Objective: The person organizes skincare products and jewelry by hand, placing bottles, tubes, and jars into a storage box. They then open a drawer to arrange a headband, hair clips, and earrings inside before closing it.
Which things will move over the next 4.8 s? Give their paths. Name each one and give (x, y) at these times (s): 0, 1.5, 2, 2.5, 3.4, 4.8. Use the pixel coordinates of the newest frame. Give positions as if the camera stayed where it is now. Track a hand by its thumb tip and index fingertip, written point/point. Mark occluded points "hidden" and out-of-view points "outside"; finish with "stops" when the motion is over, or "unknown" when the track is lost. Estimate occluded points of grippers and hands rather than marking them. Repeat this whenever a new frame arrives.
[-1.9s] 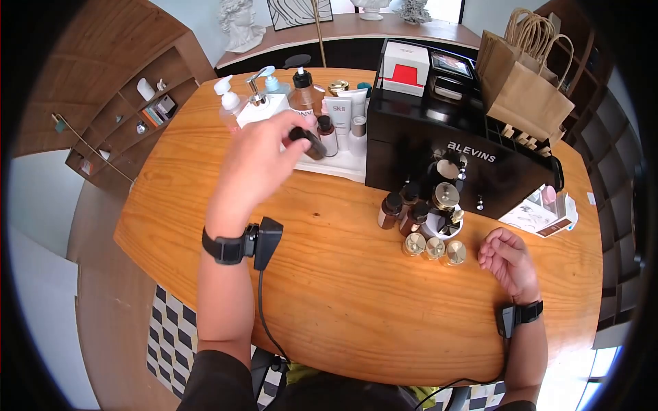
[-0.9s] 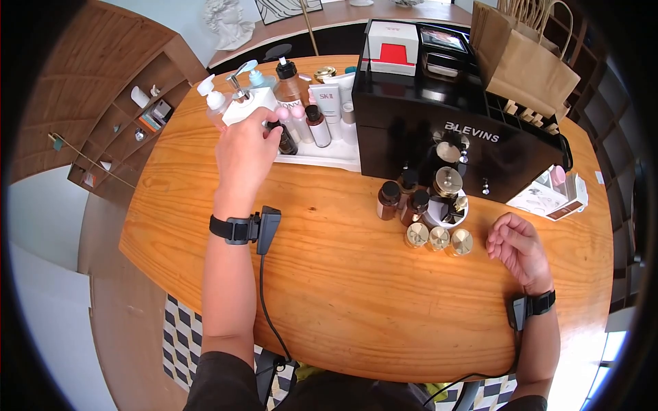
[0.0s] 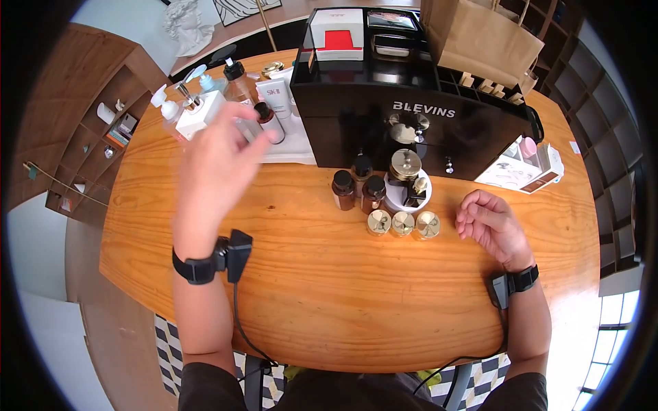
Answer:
amber bottle with black cap: (343, 190) (250, 137) (249, 139) (242, 127) stops
frosted bottle with black cap: (362, 170) (362, 170) (362, 170) (362, 170) (309, 160) (295, 128)
left hand: (265, 142)/(247, 127) (244, 129)/(238, 116) (244, 130)/(240, 116) (330, 154)/(327, 139) (299, 148)/(295, 134) (287, 129)/(285, 119)

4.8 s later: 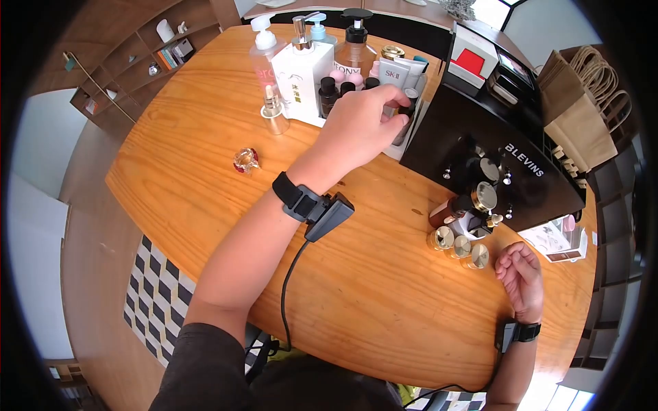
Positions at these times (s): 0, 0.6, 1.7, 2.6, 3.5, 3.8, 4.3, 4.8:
brown bottle with black cap: (448, 212) (448, 212) (419, 183) (383, 114) (389, 110) stops
small black bottle with gold cap: (485, 226) (485, 226) (485, 226) (485, 226) (485, 226) (485, 226) (485, 226) (451, 196)
left hand: (405, 118)/(404, 107) (402, 117)/(400, 105) (425, 180)/(423, 163) (384, 107)/(383, 87) (383, 137)/(374, 129) (382, 135)/(373, 128) (412, 155)/(399, 150) (499, 234)/(498, 217)

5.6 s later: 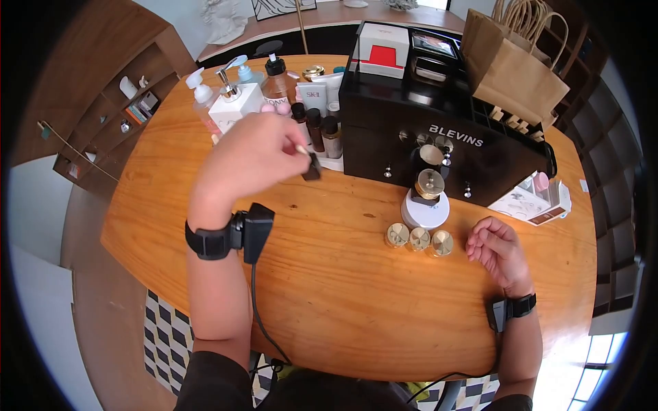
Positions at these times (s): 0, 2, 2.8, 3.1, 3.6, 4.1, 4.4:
small black bottle with gold cap: (309, 164) (302, 144) (300, 146) (300, 146) hidden hidden hidden
left hand: (305, 160)/(299, 153) (297, 133)/(296, 131) (304, 151)/(306, 149) (304, 152)/(305, 150) unknown

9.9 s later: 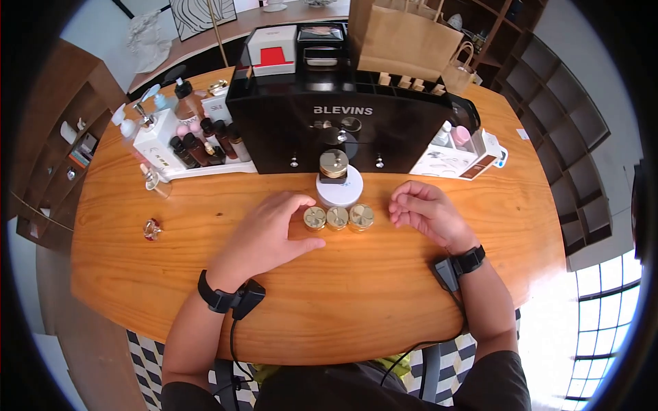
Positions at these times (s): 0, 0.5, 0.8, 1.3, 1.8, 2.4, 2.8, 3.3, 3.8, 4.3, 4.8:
gold-lidded bottle: (315, 217) (320, 224) (321, 235) (320, 246) (306, 238) (309, 238) (305, 230) (299, 241) stops
small gold-lidded bottle: (337, 217) (337, 217) (342, 228) (342, 243) (326, 234) (333, 234) (332, 227) stops
tall gold-lidded bottle: (361, 216) (361, 216) (366, 225) (365, 248) (354, 264) (328, 259) (323, 248) stops
left hand: (318, 238)/(306, 207) (340, 239)/(330, 213) (337, 249)/(334, 220) (340, 273)/(338, 235) (328, 254)/(326, 225) (316, 287)/(317, 211) (313, 265)/(310, 203) (313, 261)/(313, 216) stops
right hand: (402, 196)/(394, 198) (391, 211)/(380, 202) (380, 231)/(369, 211) (366, 268)/(353, 233) (360, 282)/(347, 229) (335, 276)/(327, 212) (325, 266)/(318, 211) (328, 264)/(319, 217) stops

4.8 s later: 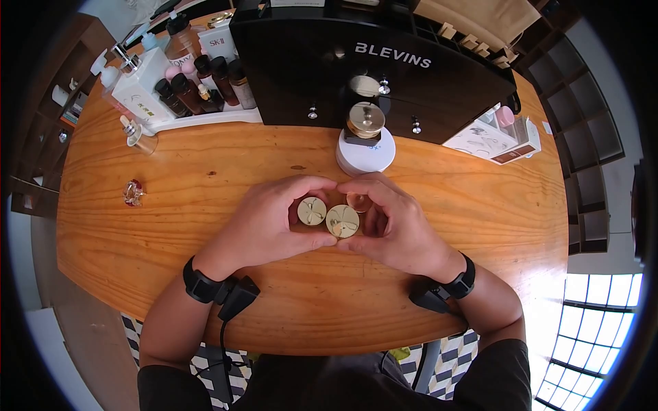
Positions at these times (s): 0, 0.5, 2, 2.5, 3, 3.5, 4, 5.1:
left hand: (329, 239)/(332, 190) (324, 239)/(329, 208) (323, 239)/(330, 209) (317, 238)/(323, 205) (310, 234)/(313, 205) (313, 231)/(317, 204) (325, 244)/(327, 197) (336, 247)/(338, 215)
right hand: (345, 244)/(341, 189) (346, 245)/(340, 198) (348, 246)/(342, 193) (350, 250)/(341, 208) (353, 248)/(342, 212) (359, 251)/(351, 196) (386, 228)/(385, 234) (391, 196)/(382, 197)

